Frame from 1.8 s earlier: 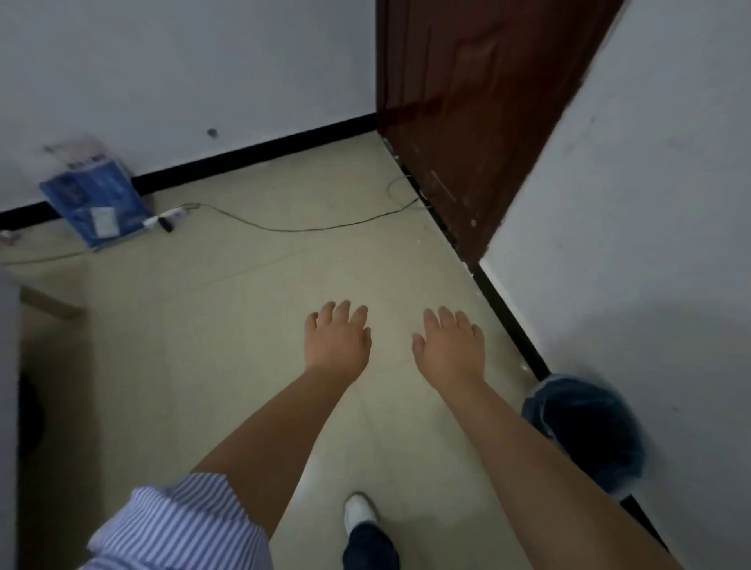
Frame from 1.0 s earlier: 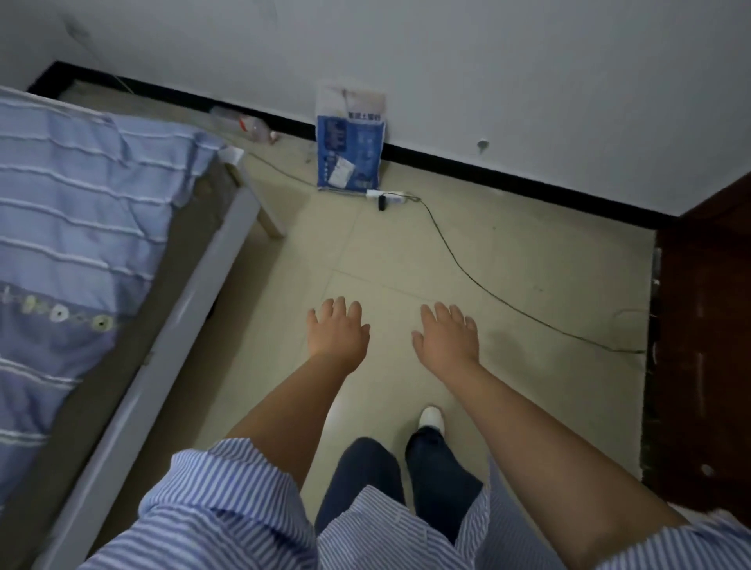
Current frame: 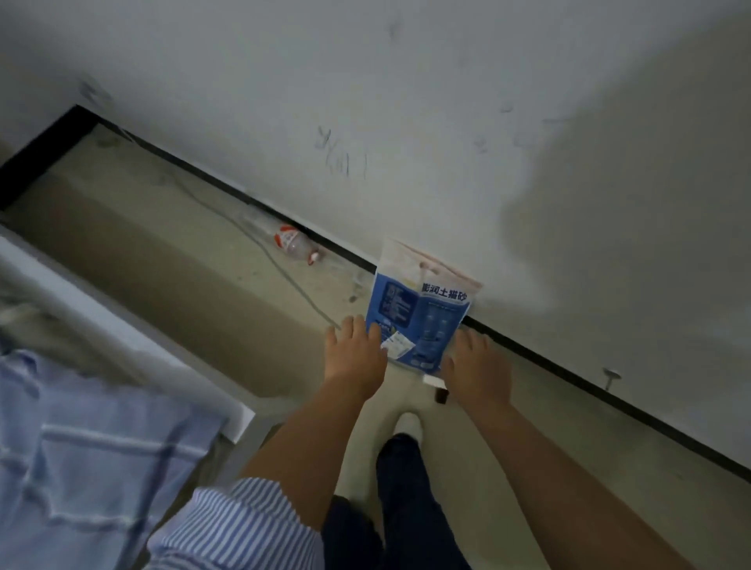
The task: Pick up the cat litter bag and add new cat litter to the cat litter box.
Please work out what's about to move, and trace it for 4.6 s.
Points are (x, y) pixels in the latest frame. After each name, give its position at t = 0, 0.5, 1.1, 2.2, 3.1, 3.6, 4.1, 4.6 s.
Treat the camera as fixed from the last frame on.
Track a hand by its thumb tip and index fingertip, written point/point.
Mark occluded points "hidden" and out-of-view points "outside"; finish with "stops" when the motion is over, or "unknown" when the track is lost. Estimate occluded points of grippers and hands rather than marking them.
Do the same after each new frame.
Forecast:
blue and orange cat litter bag: (418, 308) (418, 308) (414, 315) (460, 450) outside hidden hidden hidden
left hand: (384, 344)/(373, 319) (399, 276)/(394, 264) (405, 279)/(408, 258) (491, 436)/(491, 436) unknown
right hand: (447, 361)/(457, 367) (440, 286)/(445, 267) (436, 312)/(428, 291) (492, 550)/(487, 539) unknown

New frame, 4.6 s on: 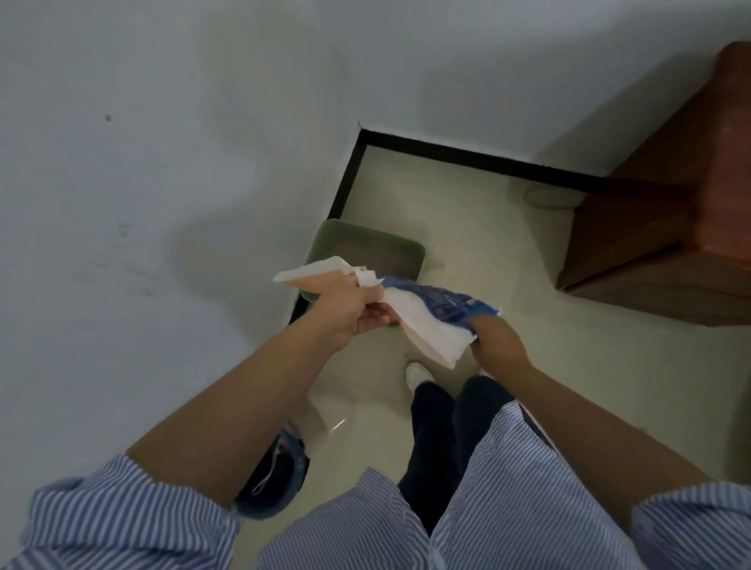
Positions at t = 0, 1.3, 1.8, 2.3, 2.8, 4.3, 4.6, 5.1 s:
blue and orange cat litter bag: (405, 306) (382, 248) (379, 252) (368, 271) (373, 271) (366, 270) (370, 275) (385, 273)
left hand: (378, 289)/(383, 285) (409, 251)/(410, 244) (313, 240)/(319, 244) (315, 273)/(320, 271) (352, 286)/(360, 279) (340, 292)/(354, 283) (348, 301)/(360, 296) (362, 289)/(373, 289)
right hand: (477, 338)/(465, 323) (483, 307)/(485, 306) (462, 281)/(477, 297) (445, 298)/(453, 304) (433, 316)/(440, 316) (436, 323)/(440, 326) (440, 316)/(448, 326) (452, 344)/(455, 349)

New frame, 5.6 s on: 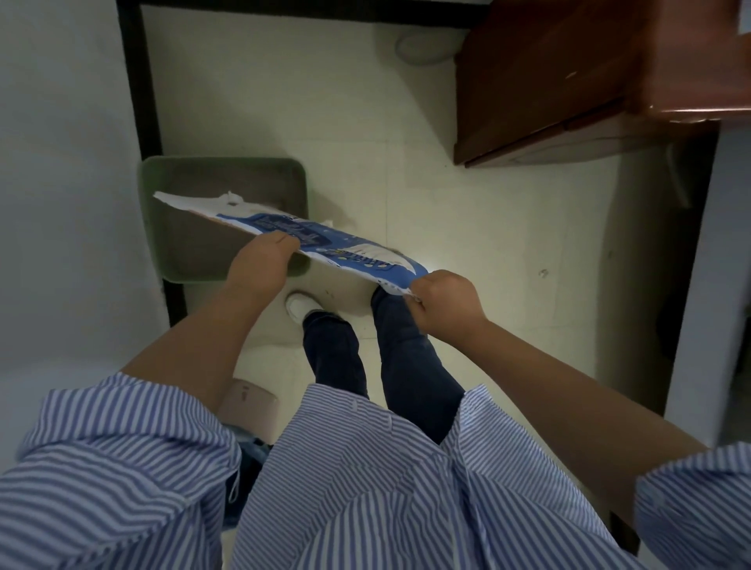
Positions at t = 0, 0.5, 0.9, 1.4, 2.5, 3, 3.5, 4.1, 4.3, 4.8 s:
blue and orange cat litter bag: (299, 237) (305, 235) (310, 256) (275, 275) (274, 234) (296, 262) (257, 270) (278, 243) (286, 252) (271, 267)
left hand: (268, 261)/(286, 248) (274, 256)/(290, 242) (278, 277)/(293, 252) (247, 309)/(258, 302) (242, 259)/(259, 253) (263, 276)/(272, 266) (224, 286)/(239, 273) (248, 272)/(261, 267) (260, 269)/(274, 254) (248, 289)/(259, 285)
right hand: (415, 304)/(421, 304) (420, 294)/(430, 304) (421, 296)/(434, 313) (390, 316)/(401, 321) (385, 305)/(396, 312) (402, 315)/(415, 323) (373, 320)/(386, 324) (389, 324)/(401, 329) (396, 322)/(404, 319) (393, 327)/(403, 331)

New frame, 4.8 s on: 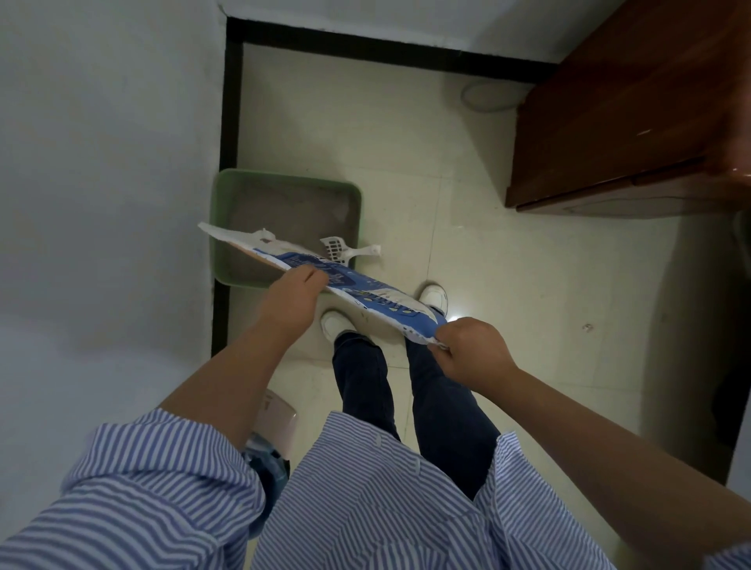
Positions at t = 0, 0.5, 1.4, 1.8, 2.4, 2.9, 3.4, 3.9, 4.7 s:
blue and orange cat litter bag: (329, 279) (345, 268) (352, 280) (355, 279) (321, 267) (306, 293) (251, 237) (313, 280) outside
left hand: (303, 297)/(312, 295) (306, 283)/(319, 279) (301, 292)/(311, 286) (301, 270)/(305, 268) (300, 296)/(308, 298) (299, 330)/(306, 321) (207, 316)/(202, 276) (173, 267)/(178, 270) outside
right hand: (438, 355)/(449, 360) (440, 348)/(454, 356) (444, 338)/(462, 359) (459, 344)/(473, 362) (408, 290)/(409, 306) (318, 201)/(323, 211) (292, 261)/(298, 267) (345, 228)/(371, 236) outside

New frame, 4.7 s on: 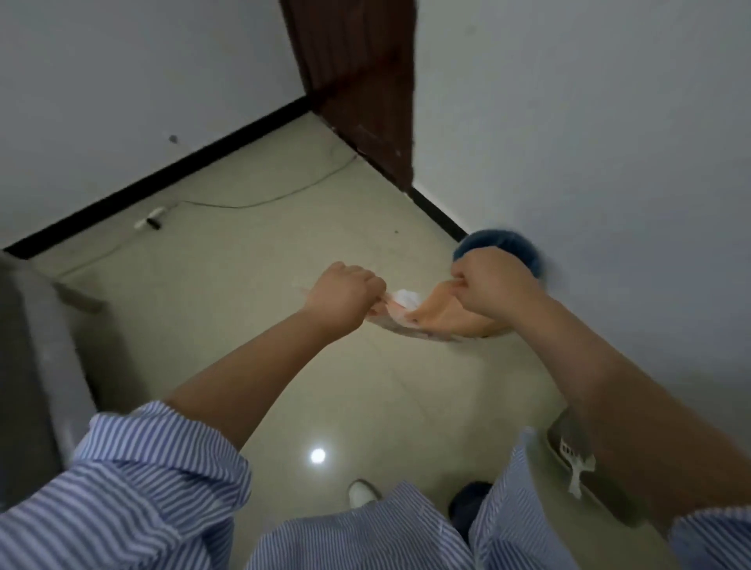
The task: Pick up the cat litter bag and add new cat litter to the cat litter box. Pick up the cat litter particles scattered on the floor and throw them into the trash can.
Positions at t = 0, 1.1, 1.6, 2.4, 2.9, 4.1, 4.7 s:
blue and orange cat litter bag: (422, 314) outside outside (49, 157) (64, 158) hidden hidden
left hand: (337, 327)/(355, 316) outside outside (33, 164)/(44, 164) (45, 157)/(50, 154) (119, 160)/(141, 160) (241, 223)/(267, 224)
right hand: (457, 279)/(464, 295) outside outside (78, 151)/(67, 148) (82, 146)/(84, 144) (108, 180)/(129, 188) (215, 261)/(235, 278)

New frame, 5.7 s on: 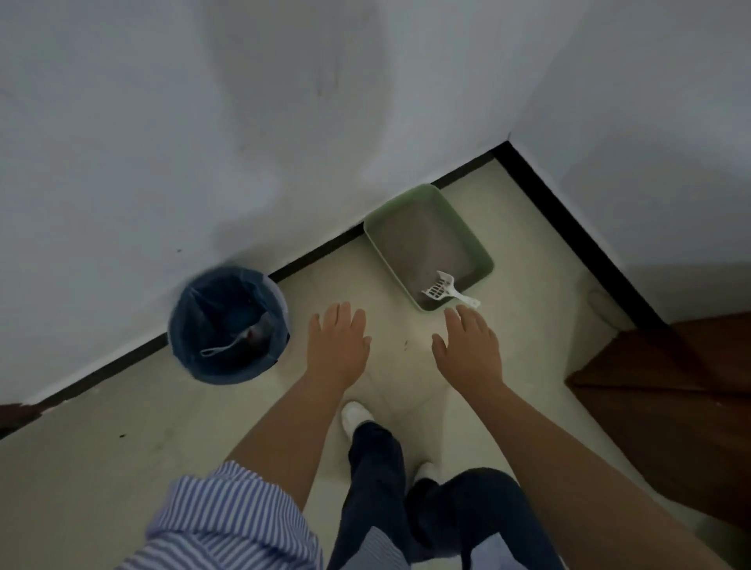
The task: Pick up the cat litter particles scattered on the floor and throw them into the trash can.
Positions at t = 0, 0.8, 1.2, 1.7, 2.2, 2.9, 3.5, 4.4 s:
left hand: (368, 331)/(359, 306) (393, 336)/(383, 324) (383, 341)/(372, 330) (353, 338)/(341, 331) (341, 339)/(321, 330) (339, 338)/(322, 328) (381, 337)/(374, 318) (337, 368)/(320, 369)
right hand: (436, 331)/(448, 304) (438, 322)/(437, 310) (413, 329)/(421, 322) (380, 343)/(383, 335) (386, 333)/(389, 319) (393, 333)/(395, 318) (406, 329)/(408, 318) (380, 341)/(380, 324)

